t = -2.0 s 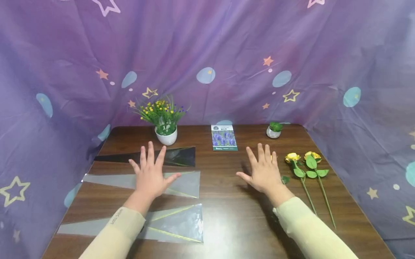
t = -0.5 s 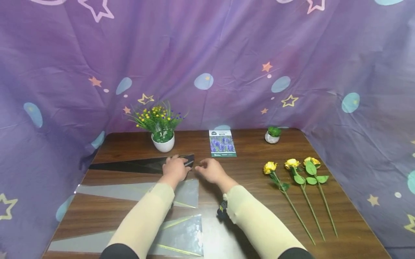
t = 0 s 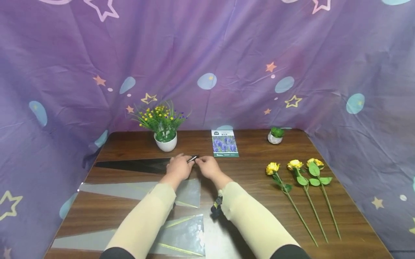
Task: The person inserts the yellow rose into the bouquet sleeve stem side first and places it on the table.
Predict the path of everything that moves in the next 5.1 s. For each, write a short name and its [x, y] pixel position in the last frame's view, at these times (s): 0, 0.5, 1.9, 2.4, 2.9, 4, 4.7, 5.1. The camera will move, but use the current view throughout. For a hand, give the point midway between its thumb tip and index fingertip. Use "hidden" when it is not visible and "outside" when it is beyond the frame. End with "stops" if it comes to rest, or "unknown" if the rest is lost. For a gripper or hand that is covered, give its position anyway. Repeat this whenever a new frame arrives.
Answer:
yellow rose: [285, 188] [285, 188] [285, 188] [285, 189] [286, 190] [277, 154] [221, 131] [212, 134]
right hand: [203, 160] [203, 158] [210, 161] [260, 159] [298, 194] [282, 160] [225, 132] [215, 139]

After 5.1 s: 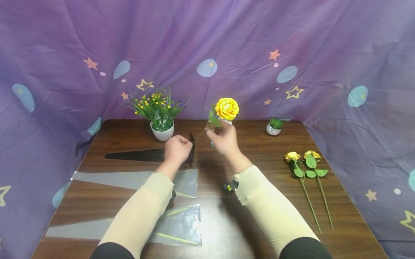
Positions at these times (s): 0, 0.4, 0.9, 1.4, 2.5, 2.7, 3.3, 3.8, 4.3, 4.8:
yellow rose: [211, 124] [206, 129] [203, 130] [202, 133] [198, 136] [197, 137] [199, 134] [198, 135] [196, 137] [194, 141]
left hand: [195, 143] [198, 140] [199, 139] [199, 137] [198, 136] [197, 136] [198, 134] stops
right hand: [214, 129] [211, 132] [211, 128] [209, 132] [218, 126] [216, 128] [211, 129] [212, 132] [208, 136] [208, 140]

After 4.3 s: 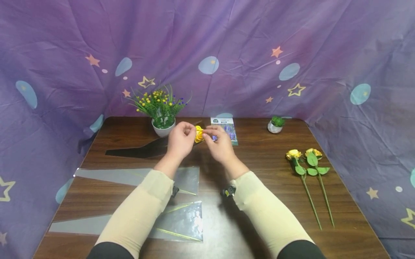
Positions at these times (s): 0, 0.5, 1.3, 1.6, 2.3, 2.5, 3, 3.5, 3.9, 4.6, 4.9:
translucent bouquet sleeve: [139, 177] [139, 177] [139, 177] [139, 177] [139, 177] [139, 177] [141, 180] [144, 181] [148, 184] stops
yellow rose: [198, 135] [195, 138] [181, 148] [180, 148] [172, 150] stops
left hand: [200, 128] [199, 130] [186, 141] [186, 145] [198, 179] [198, 179] [199, 176] [198, 162] [203, 165] [201, 167] [200, 168]
right hand: [209, 133] [210, 138] [203, 154] [204, 155] [227, 164] [220, 170] [203, 178] stops

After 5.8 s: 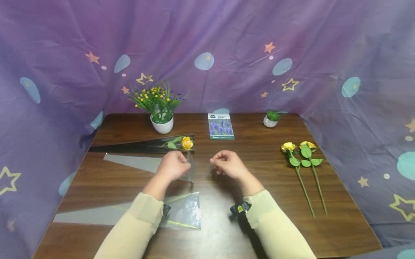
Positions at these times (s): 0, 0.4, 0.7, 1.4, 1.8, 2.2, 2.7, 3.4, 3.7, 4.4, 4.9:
translucent bouquet sleeve: [151, 165] [150, 164] [151, 164] [153, 165] [154, 166] [154, 165] [157, 166] [156, 168] [156, 170] [153, 177] [153, 177]
yellow rose: [296, 168] [296, 168] [297, 168] [280, 151] [252, 139] [230, 133] [218, 143] [211, 150] [209, 149] stops
left hand: [193, 164] [190, 163] [194, 161] [197, 162] [199, 161] [200, 161] [200, 159] [201, 155] stops
right hand: [219, 160] [290, 150] [306, 168] [285, 156] [254, 142] [231, 138] [219, 146] [214, 149] [212, 149] [219, 141] [228, 134]

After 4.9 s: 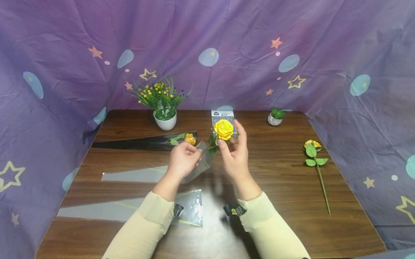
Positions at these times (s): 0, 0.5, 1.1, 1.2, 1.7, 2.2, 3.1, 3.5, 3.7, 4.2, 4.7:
translucent bouquet sleeve: [156, 174] [153, 176] [151, 175] [150, 174] [146, 172] [143, 171] [144, 168] stops
yellow rose: [210, 147] [206, 153] [206, 160] [207, 161] [200, 160] [193, 168] [183, 168] [180, 167] [172, 169] stops
left hand: [206, 151] [205, 148] [205, 145] [204, 145] [203, 146] [201, 152] [192, 163] [187, 163] [188, 162] [199, 206] [199, 205]
right hand: [232, 132] [225, 138] [218, 146] [217, 148] [209, 154] [209, 161] [204, 179] [210, 178] [215, 180] [222, 196] [213, 206]

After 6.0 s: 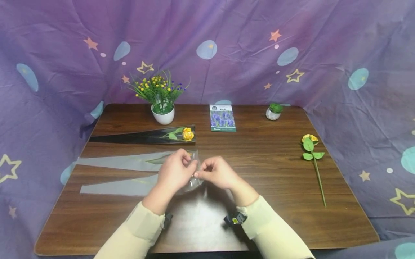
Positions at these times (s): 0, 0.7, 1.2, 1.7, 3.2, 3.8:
translucent bouquet sleeve: [139, 186] [137, 197] [134, 198] [133, 198] [138, 199] [141, 198]
yellow rose: [314, 159] [314, 159] [314, 159] [314, 159] [277, 123] [227, 148]
left hand: [199, 161] [203, 165] [194, 171] [194, 172] [203, 173] [203, 170]
right hand: [205, 174] [209, 171] [224, 164] unknown

